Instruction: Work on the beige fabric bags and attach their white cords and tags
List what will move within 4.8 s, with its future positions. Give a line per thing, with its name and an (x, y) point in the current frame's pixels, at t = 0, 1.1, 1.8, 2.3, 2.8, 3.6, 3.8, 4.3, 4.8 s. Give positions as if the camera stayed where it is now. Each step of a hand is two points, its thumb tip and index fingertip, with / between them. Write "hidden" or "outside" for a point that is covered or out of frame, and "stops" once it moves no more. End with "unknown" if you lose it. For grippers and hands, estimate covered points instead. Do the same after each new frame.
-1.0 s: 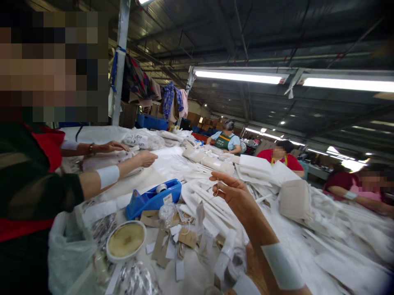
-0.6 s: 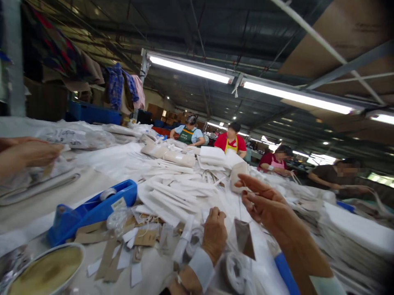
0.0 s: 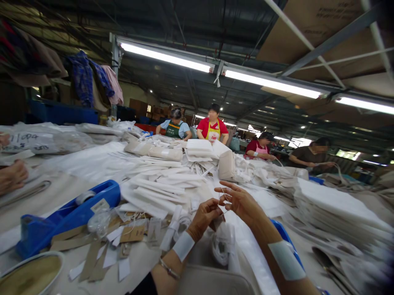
brown cardboard hang tag with white string: (217, 221) hidden (226, 233) (221, 226) (229, 217) (220, 212) (219, 211) (215, 208) (213, 203)
left hand: (224, 209)/(224, 206) (221, 204)/(222, 210) (209, 196)/(207, 197) (201, 198)/(200, 195) (199, 199)/(196, 196) (200, 219)/(205, 216) (200, 218)/(202, 210) (201, 209)/(202, 206) (201, 204)/(199, 201)
right hand: (224, 190)/(221, 183) (217, 211)/(214, 181) (214, 214)/(211, 210) (209, 206)/(209, 211) (212, 197)/(213, 202) (208, 220)/(206, 222) (209, 219)/(206, 219) (208, 197)/(209, 202) (213, 206)/(211, 201)

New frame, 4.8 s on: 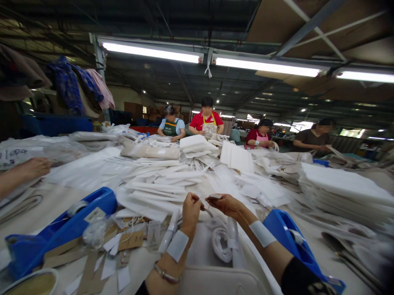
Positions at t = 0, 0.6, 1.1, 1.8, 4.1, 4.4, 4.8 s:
brown cardboard hang tag with white string: (213, 200) (206, 208) (208, 201) (221, 210) (219, 223) (218, 220) hidden
left hand: (200, 203)/(198, 199) (196, 201)/(195, 193) (209, 203)/(208, 205) (214, 213)/(218, 212) (209, 225)/(209, 226) (208, 222)/(210, 223) (209, 218)/(208, 222)
right hand: (213, 203)/(211, 198) (208, 210)/(209, 209) (209, 211)/(210, 206) (220, 209)/(217, 208) (200, 279)/(191, 278) (198, 272)/(190, 269) (214, 218)/(208, 218)

